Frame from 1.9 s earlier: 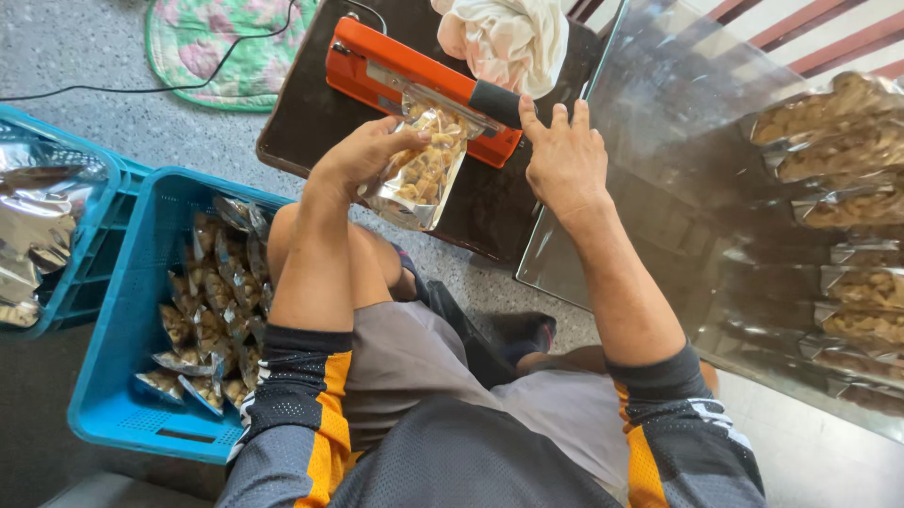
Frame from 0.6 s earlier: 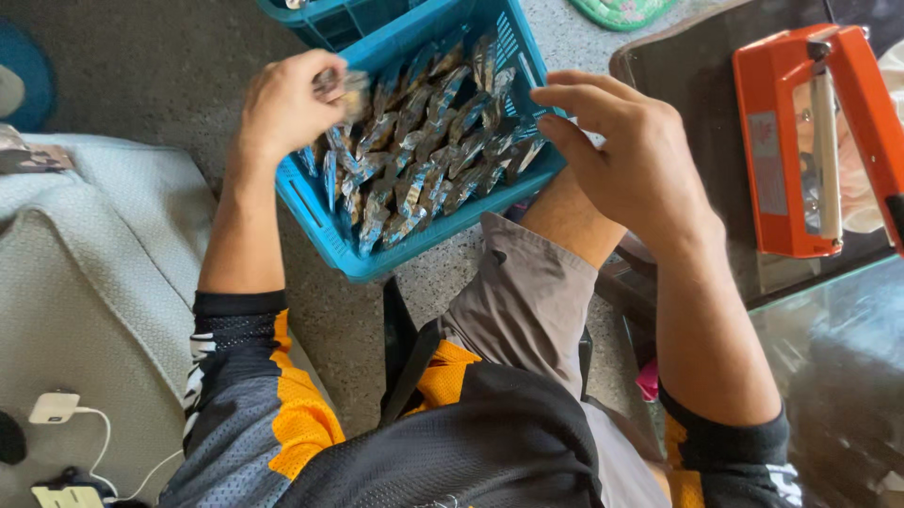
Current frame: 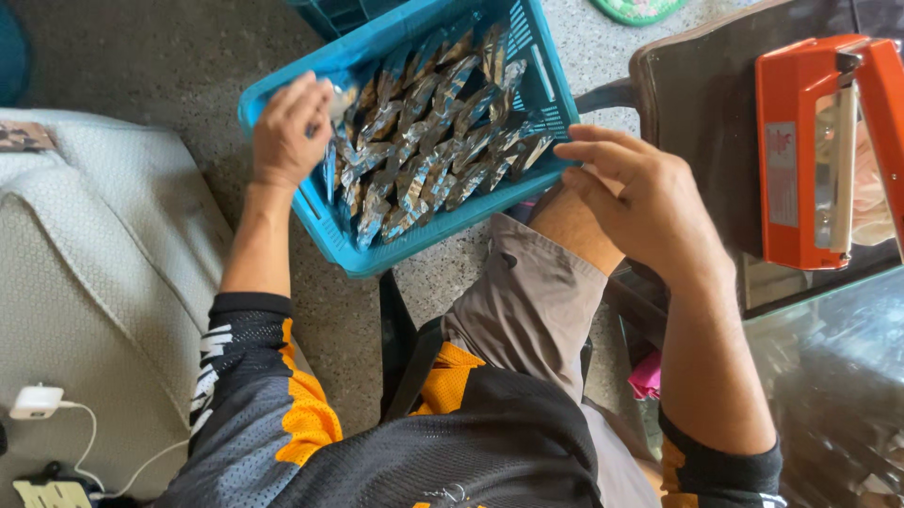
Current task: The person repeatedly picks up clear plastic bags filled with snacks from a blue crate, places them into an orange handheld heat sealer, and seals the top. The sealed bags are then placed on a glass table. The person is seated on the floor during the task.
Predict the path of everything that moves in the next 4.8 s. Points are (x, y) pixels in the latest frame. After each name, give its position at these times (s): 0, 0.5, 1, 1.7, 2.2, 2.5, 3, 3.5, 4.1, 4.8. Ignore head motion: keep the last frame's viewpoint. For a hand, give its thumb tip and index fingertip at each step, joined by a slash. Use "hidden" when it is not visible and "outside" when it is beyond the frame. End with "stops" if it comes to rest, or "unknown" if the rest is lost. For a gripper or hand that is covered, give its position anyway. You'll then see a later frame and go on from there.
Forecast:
orange heat sealer: (826, 152) (826, 152) (826, 152) (826, 152) (826, 152) (826, 152) (826, 152) (849, 148) (846, 154) (864, 154)
clear snack bag: (336, 103) (348, 123) (327, 105) (344, 114) stops
clear snack bag: outside outside outside outside outside outside outside (794, 228) (806, 208) (819, 206)
left hand: (323, 109)/(321, 84) (343, 121)/(348, 100) (340, 102)/(322, 91) (791, 256)/(776, 249) outside outside outside (837, 217)/(823, 204) (856, 196)/(841, 183) (886, 192)/(860, 175)
right hand: (567, 176)/(561, 149) (584, 202)/(574, 177) (595, 222)/(588, 200) outside outside outside outside outside outside outside

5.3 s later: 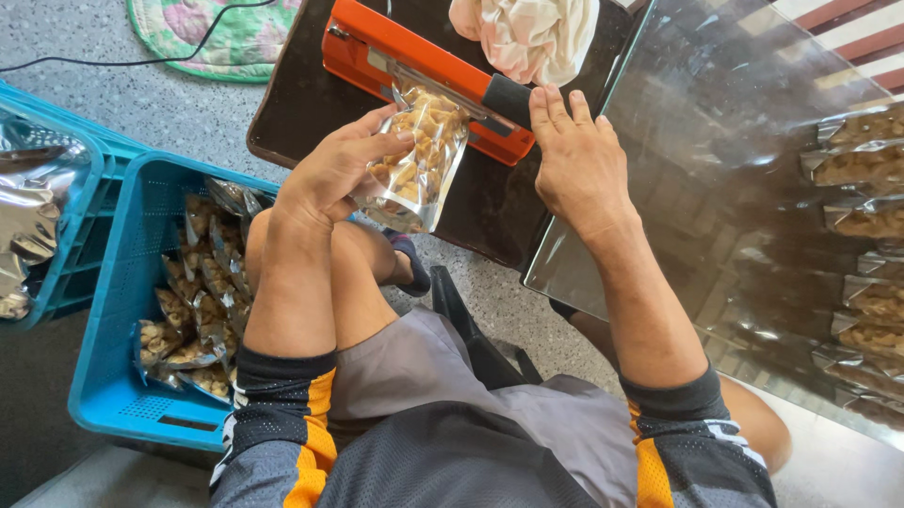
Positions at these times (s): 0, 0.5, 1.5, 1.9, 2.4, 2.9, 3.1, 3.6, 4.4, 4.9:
orange heat sealer: (428, 80) (429, 82) (455, 119) (451, 108) (451, 108) (451, 108) (451, 108) (451, 108) (442, 108) (441, 93)
clear snack bag: (417, 158) (417, 156) (463, 208) (579, 292) (757, 108) (755, 82) stops
clear snack bag: hidden hidden hidden (870, 157) (870, 157) (870, 157) (842, 156) (696, 262) (437, 168) (428, 168)
left hand: (403, 135)/(414, 111) (401, 137)/(412, 109) (459, 191)/(472, 172) (565, 307)/(580, 236) (599, 235)/(604, 222) (678, 174)/(688, 137) (689, 194)/(696, 173) (693, 300)/(739, 217) (436, 137)/(457, 151) (429, 134)/(451, 140)
right hand: (557, 149)/(541, 90) (554, 148)/(540, 91) (581, 170)/(564, 100) (654, 254)/(631, 227) (807, 115)/(801, 78) (829, 115)/(838, 111) outside (793, 269)/(775, 240) (574, 152)/(560, 91) (563, 157)/(548, 100)

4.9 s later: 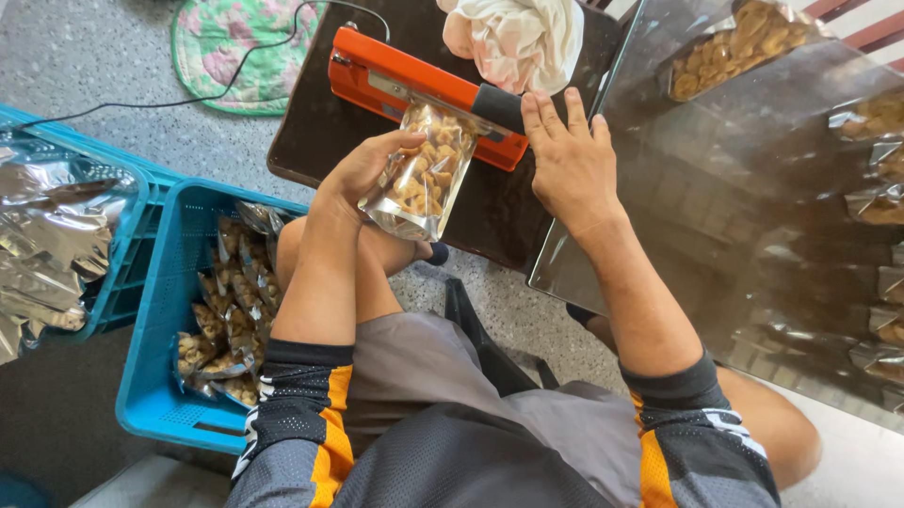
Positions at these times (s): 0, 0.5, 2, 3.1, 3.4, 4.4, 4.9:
clear snack bag: (424, 169) (423, 168) (562, 256) (740, 80) stops
clear snack bag: hidden hidden outside (872, 141) (769, 258) (431, 164) (431, 165)
left hand: (419, 135)/(442, 141) (418, 132)/(442, 140) (567, 277)/(577, 227) (669, 124)/(659, 53) (642, 267)/(666, 179) (415, 149)/(440, 155) (414, 147)/(434, 154)
right hand: (548, 150)/(529, 98) (549, 145)/(534, 93) (617, 203)/(606, 191) outside (817, 226)/(811, 206) (557, 141)/(540, 90) (560, 143)/(542, 91)

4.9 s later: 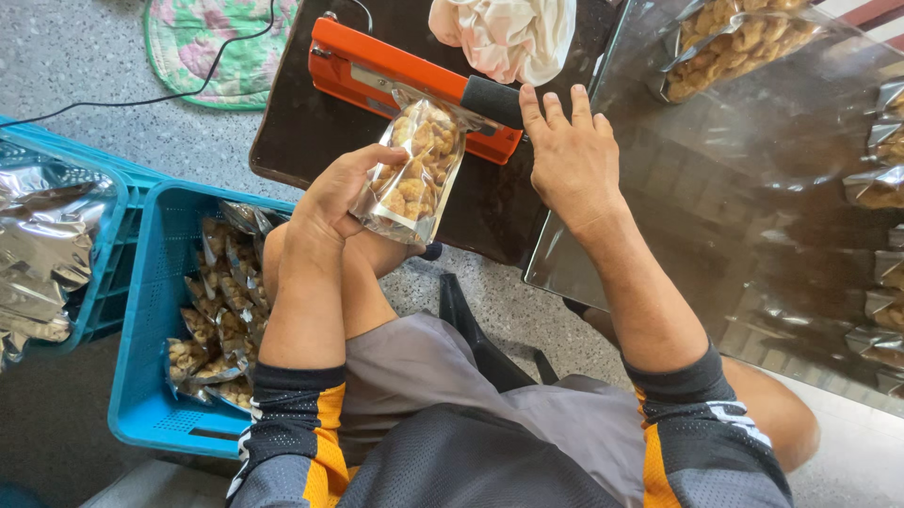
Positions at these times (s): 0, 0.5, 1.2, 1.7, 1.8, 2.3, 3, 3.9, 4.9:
orange heat sealer: (415, 90) (419, 86) (416, 91) (431, 100) (431, 100) (431, 100) (431, 100) (443, 115) (430, 100)
clear snack bag: (415, 169) (418, 167) (415, 168) (473, 206) (490, 221) (674, 179) (739, 118) stops
clear snack bag: hidden hidden hidden hidden hidden hidden outside (450, 209) (439, 183)
left hand: (398, 149)/(420, 155) (400, 149)/(420, 156) (401, 151)/(422, 158) (459, 213)/(474, 196) (477, 232)/(492, 209) (628, 191)/(645, 144) (660, 155)/(616, 77) (429, 172)/(441, 172) (417, 149)/(434, 146)
right hand: (551, 140)/(531, 86) (548, 138)/(535, 84) (544, 140)/(530, 86) (568, 142)/(563, 72) (570, 161)/(581, 95) (728, 182)/(720, 160) outside (581, 141)/(562, 69) (558, 157)/(542, 92)

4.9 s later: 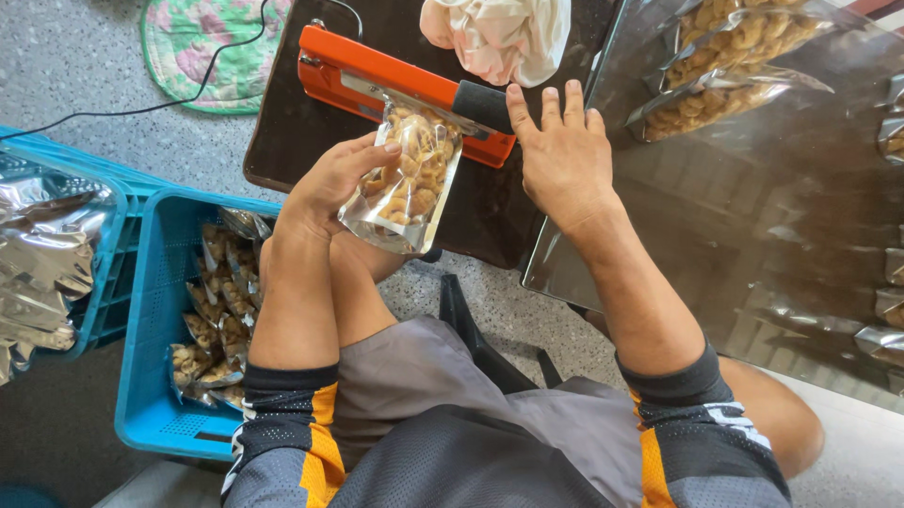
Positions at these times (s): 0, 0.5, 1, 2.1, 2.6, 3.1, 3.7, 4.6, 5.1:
orange heat sealer: (405, 96) (407, 90) (406, 95) (408, 104) (408, 104) (408, 104) (408, 104) (391, 112) (396, 97)
clear snack bag: (407, 176) (410, 171) (406, 176) (651, 208) (708, 130) (717, 100) (713, 121) stops
clear snack bag: hidden hidden hidden hidden hidden hidden (604, 285) (408, 181) (407, 172)
left hand: (392, 146)/(412, 142) (394, 142)/(414, 137) (392, 146)/(412, 137) (609, 223)/(606, 161) (667, 159)/(667, 101) (677, 132)/(678, 72) (573, 310)/(589, 242) (391, 168)/(410, 161) (392, 162)/(410, 155)
right hand: (537, 148)/(517, 84) (540, 152)/(519, 81) (532, 151)/(512, 80) (701, 196)/(700, 176) unknown

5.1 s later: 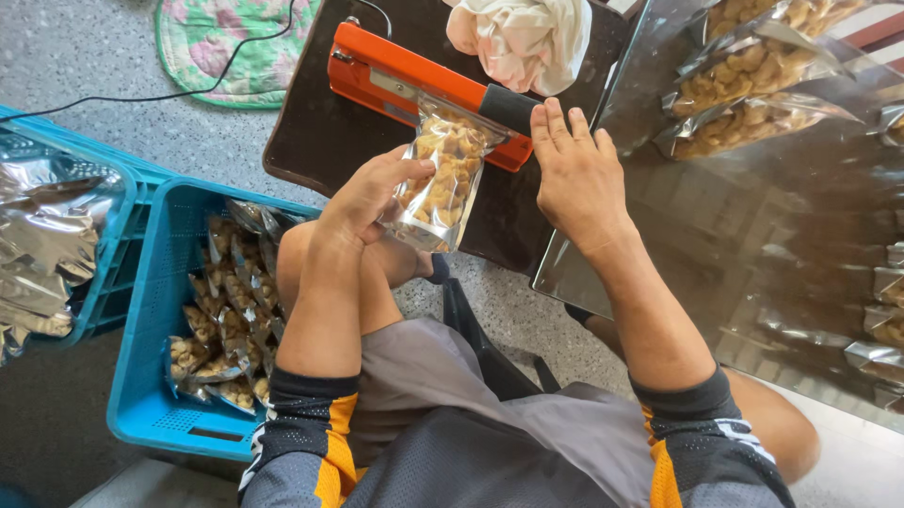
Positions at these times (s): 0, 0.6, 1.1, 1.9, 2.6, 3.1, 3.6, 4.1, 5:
orange heat sealer: (431, 96) (431, 93) (432, 96) (444, 134) (444, 134) (444, 134) (444, 134) (415, 111) (431, 94)
clear snack bag: (441, 172) (440, 175) (443, 176) (604, 249) (647, 153) (711, 181) stops
clear snack bag: hidden hidden hidden outside outside (787, 367) (512, 271) (421, 183) (442, 170)
left hand: (426, 162)/(441, 155) (426, 160)/(443, 151) (431, 162)/(444, 154) (586, 286)/(595, 219) (623, 201)/(612, 148) (695, 329)/(719, 272) (497, 229)/(501, 212) (408, 146)/(434, 154) (414, 143)/(443, 147)
right hand: (554, 161)/(541, 108) (556, 164)/(543, 106) (552, 162)/(539, 106) (687, 227)/(676, 204) outside (822, 351)/(797, 329) (611, 183)/(600, 129) (549, 147)/(530, 89) (546, 156)/(539, 97)

